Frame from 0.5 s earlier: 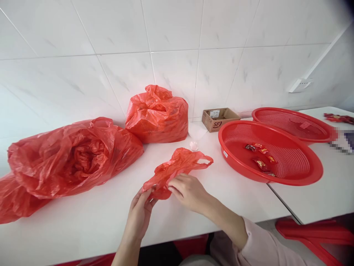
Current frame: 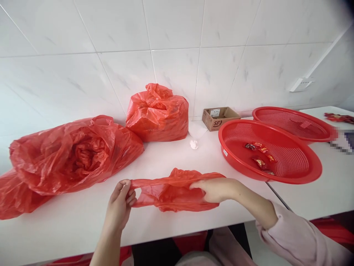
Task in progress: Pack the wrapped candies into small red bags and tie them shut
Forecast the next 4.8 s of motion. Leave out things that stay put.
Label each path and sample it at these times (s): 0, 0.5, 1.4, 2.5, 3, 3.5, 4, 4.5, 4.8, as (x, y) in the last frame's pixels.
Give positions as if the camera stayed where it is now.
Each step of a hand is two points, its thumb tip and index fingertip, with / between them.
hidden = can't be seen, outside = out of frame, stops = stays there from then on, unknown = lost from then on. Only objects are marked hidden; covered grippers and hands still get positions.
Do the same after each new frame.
small red plastic bag: (176, 191) (180, 193) (192, 191) (207, 186) (208, 186) (213, 187) stops
large dark red candy packet with gold lettering: (259, 162) (259, 162) (259, 162) (257, 146) (209, 181) (210, 186) stops
small red candy with white label: (269, 172) (269, 172) (269, 172) (269, 172) (269, 172) (269, 172) (262, 157) (223, 175) (213, 176)
left hand: (133, 180)/(130, 185) (171, 192)/(178, 187) (157, 192)/(175, 184) (178, 193)/(177, 182) (181, 191)/(178, 177) (185, 193)/(178, 176) (186, 194)/(178, 177) unknown
right hand: (205, 197)/(190, 191) (188, 186)/(183, 193) unknown

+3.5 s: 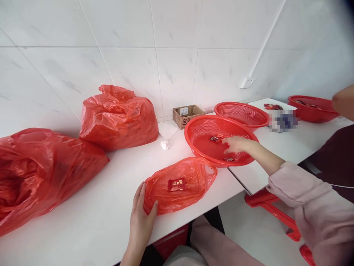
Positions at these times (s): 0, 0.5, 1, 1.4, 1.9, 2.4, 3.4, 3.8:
small red candy with white label: (229, 159) (221, 148) (188, 171) (181, 175) stops
dark brown and red wrapped candy: (215, 139) (215, 139) (215, 139) (215, 139) (211, 140) (208, 141) (171, 185) (171, 183)
right hand: (223, 151)/(221, 145) (219, 152)/(222, 150) (189, 169)/(181, 167) (192, 154)/(182, 152) unknown

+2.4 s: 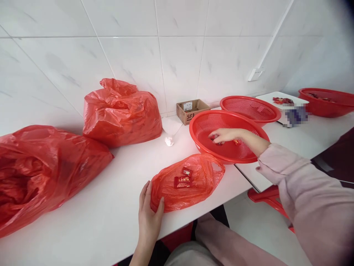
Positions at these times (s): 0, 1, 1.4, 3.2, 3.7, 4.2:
dark brown and red wrapped candy: (214, 137) (177, 182) (173, 181) stops
small red and gold candy: (230, 136) (230, 136) (230, 136) hidden hidden (202, 146)
right hand: (214, 143)/(208, 140) (183, 173)/(175, 167) (224, 128)/(223, 123) unknown

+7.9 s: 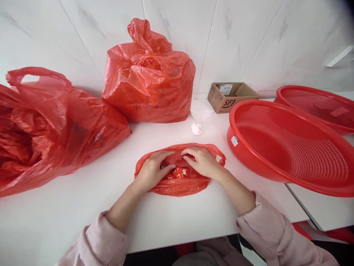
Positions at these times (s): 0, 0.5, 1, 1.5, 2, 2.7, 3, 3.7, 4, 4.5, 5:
small red candy with white label: (191, 162) (178, 157) (179, 159) (179, 158) (176, 162) (179, 158) (175, 158) (176, 154) stops
left hand: (175, 165)/(175, 153) (174, 159)/(174, 165) (175, 161)/(176, 168) (175, 161)/(175, 167) (171, 157)/(170, 162) (174, 160)/(173, 167) (170, 159)/(169, 166) (174, 164)/(177, 158) (178, 179)/(181, 162) (175, 180)/(180, 161) (178, 176)/(179, 160)
right hand: (185, 156)/(180, 157) (186, 153)/(184, 155) (185, 157)/(190, 168) (185, 157)/(190, 168) (180, 171)/(187, 175) (186, 158)/(189, 161) (199, 161)/(191, 157) (191, 159)/(187, 159) (189, 172)/(184, 166) (188, 157)/(186, 155) (186, 168)/(184, 166)

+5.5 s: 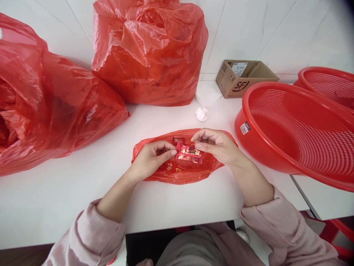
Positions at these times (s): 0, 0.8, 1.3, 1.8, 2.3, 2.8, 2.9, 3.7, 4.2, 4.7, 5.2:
small red plastic bag: (183, 157) (183, 157) (183, 157) (183, 157) (183, 157) (183, 157) (183, 157) (185, 164) (197, 177) (186, 177) hidden
large dark red candy packet with gold lettering: (190, 153) (182, 145) (185, 145) (199, 140) (199, 140) (199, 140) (199, 140) (199, 140) (199, 140) (199, 140) hidden
dark brown and red wrapped candy: hidden hidden (164, 156) (163, 154) (164, 154) (163, 152) (163, 152) (165, 146) (172, 155) (172, 155) hidden
small red and gold candy: (169, 167) (169, 167) (169, 167) (169, 167) (169, 167) (171, 168) (172, 168) (187, 155) (187, 155) (187, 155) hidden
small red and gold candy: (178, 170) (178, 170) (178, 170) (178, 169) (191, 149) (186, 144) (186, 144) (186, 144) (186, 144) (186, 144) hidden
left hand: (178, 151)/(177, 155) (174, 151)/(175, 146) (169, 147)/(170, 153) (165, 159)/(168, 149) (162, 157)/(169, 149) (163, 156)/(169, 147) (163, 156)/(169, 146) (164, 143)/(171, 146) (172, 148)/(178, 148) (146, 175)/(140, 164) unknown
right hand: (194, 145)/(192, 142) (189, 147)/(194, 152) (194, 140)/(206, 149) (175, 173)/(170, 162) (193, 143)/(186, 137) (175, 169)/(165, 167) (174, 170)/(167, 167) (196, 139)/(192, 142) (223, 150)/(217, 150) (221, 150)/(224, 133) outside

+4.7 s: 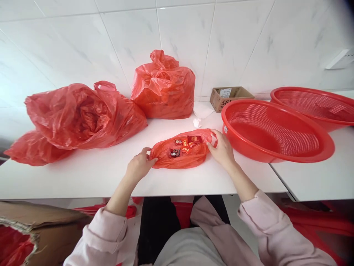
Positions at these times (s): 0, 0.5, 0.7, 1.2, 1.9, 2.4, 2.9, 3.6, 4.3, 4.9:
small red plastic bag: (180, 150) (178, 142) (184, 153) (197, 137) (190, 142) (192, 151) (182, 144) (186, 168) (186, 160) (186, 169)
left hand: (157, 158)/(154, 152) (119, 99)/(127, 112) (138, 87)/(139, 93) (205, 109)/(206, 95) (189, 107)/(189, 121) (183, 123)/(185, 121) (168, 121)/(172, 122) (182, 130)/(187, 135) (186, 135)/(188, 138) (179, 144)/(177, 140)
right hand: (208, 143)/(210, 132) (235, 96)/(235, 88) (226, 87)/(221, 85) (191, 94)/(192, 83) (197, 118)/(198, 118) (192, 116)/(183, 114) (206, 119)/(209, 130) (185, 120)/(190, 128) (192, 127)/(194, 123) (185, 150)/(185, 141)

